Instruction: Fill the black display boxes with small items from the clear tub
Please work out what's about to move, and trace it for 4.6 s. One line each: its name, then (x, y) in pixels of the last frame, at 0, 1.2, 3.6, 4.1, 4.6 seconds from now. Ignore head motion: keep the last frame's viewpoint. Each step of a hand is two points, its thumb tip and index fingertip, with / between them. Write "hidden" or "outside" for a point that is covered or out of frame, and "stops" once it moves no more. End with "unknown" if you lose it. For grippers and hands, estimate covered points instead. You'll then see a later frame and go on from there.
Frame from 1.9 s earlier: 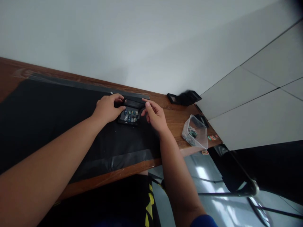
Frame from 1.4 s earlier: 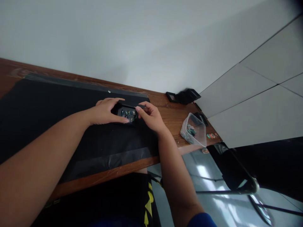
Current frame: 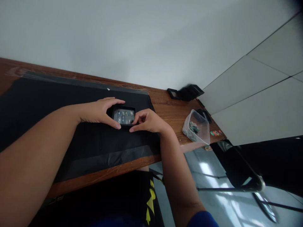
black display box filled with small items: (124, 117) (124, 116) (213, 114) (214, 113) (225, 120)
left hand: (120, 127)/(123, 102) (122, 128)/(125, 105) (116, 97)/(103, 90) stops
right hand: (127, 134)/(135, 126) (127, 130)/(131, 104) (203, 115)/(214, 115) (199, 117)/(210, 115) (210, 121)/(223, 124)

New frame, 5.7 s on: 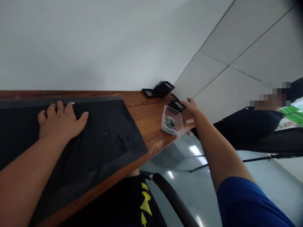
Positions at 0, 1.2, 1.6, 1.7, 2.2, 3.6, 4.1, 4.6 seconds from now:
empty black display box: (149, 93) (103, 84) (70, 97) (68, 98) (59, 104) (93, 108) (90, 108) (89, 104)
right hand: (178, 102)/(185, 98) (113, 93)/(108, 91) (82, 110)/(80, 109) (82, 110)/(79, 110) (79, 109)/(77, 106) (90, 115)/(82, 100) (90, 115)/(87, 88) (90, 114)/(90, 84)

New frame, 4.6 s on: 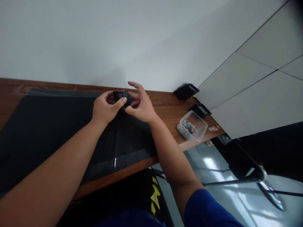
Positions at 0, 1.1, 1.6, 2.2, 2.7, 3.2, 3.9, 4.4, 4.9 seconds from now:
empty black display box: (122, 100) (122, 98) (125, 99) (123, 102) (121, 98) (121, 98) (124, 105) (128, 104) (126, 111)
left hand: (125, 99)/(119, 96) (127, 105)/(124, 110) (128, 104)/(127, 106) (124, 107)/(123, 109) (124, 105)/(121, 106) (124, 104)/(121, 107) (126, 101)/(119, 107) (133, 104)/(123, 101) (122, 99)/(126, 98)
right hand: (124, 108)/(126, 83) (129, 107)/(127, 87) (129, 107)/(126, 89) (128, 109)/(120, 90) (125, 107)/(119, 87) (125, 107)/(120, 86) (126, 99)/(123, 91) (131, 93)/(129, 94) (128, 104)/(129, 98)

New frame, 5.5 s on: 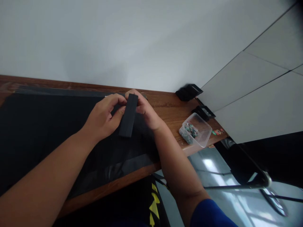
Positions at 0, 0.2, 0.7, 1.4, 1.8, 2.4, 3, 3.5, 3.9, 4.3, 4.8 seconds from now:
empty black display box: (128, 115) (133, 115) (138, 125) (125, 105) (128, 101) (117, 103) (115, 98) (118, 99) (116, 99) (117, 100) (119, 100)
left hand: (126, 108)/(126, 107) (127, 107)/(125, 107) (128, 113)/(129, 115) (117, 104)/(124, 102) (109, 88)/(113, 96) (120, 106)/(110, 116) (119, 104)/(112, 114) (119, 106)/(111, 115) (121, 108)/(113, 116) stops
right hand: (128, 102)/(130, 104) (149, 85)/(127, 102) (155, 94)/(135, 110) (136, 90)/(119, 96) (112, 129)/(119, 89) (119, 120)/(116, 92) (120, 104)/(125, 96) (125, 103)/(126, 96) (119, 107)/(124, 104) stops

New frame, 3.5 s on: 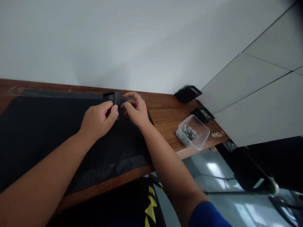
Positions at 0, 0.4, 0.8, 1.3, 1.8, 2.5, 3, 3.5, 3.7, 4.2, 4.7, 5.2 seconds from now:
empty black display box: (115, 101) (113, 101) (114, 102) (116, 102) (117, 100) (115, 110) (115, 110) (118, 105) (119, 102) (120, 107) (124, 113) (131, 126)
left hand: (115, 108)/(106, 116) (117, 110)/(109, 117) (116, 111)/(109, 118) (118, 111)/(109, 117) (115, 105)/(107, 115) (114, 101)/(105, 115) (115, 100)/(104, 117) (105, 93)/(100, 114) (106, 96)/(105, 113) (128, 122)/(120, 88) (135, 133)/(128, 101) (143, 134)/(136, 113)
right hand: (121, 104)/(122, 98) (115, 108)/(121, 106) (114, 109)/(120, 106) (116, 108)/(122, 106) (111, 101)/(124, 110) (107, 104)/(121, 114) (109, 101)/(122, 115) unknown

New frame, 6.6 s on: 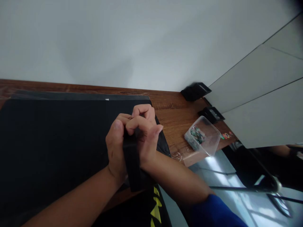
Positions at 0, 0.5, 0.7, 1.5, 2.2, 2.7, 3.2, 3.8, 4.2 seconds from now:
empty black display box: (133, 160) (138, 161) (138, 161) (135, 155) (159, 137) (164, 131) (134, 114) (125, 115) (126, 118)
right hand: (142, 122)/(130, 137) (162, 120)/(136, 136) (160, 119)/(136, 136) (180, 118)/(149, 134) (195, 90)/(162, 109) (192, 85)/(169, 103) (174, 87)/(160, 95) (170, 86)/(159, 88) (231, 125)/(211, 127)

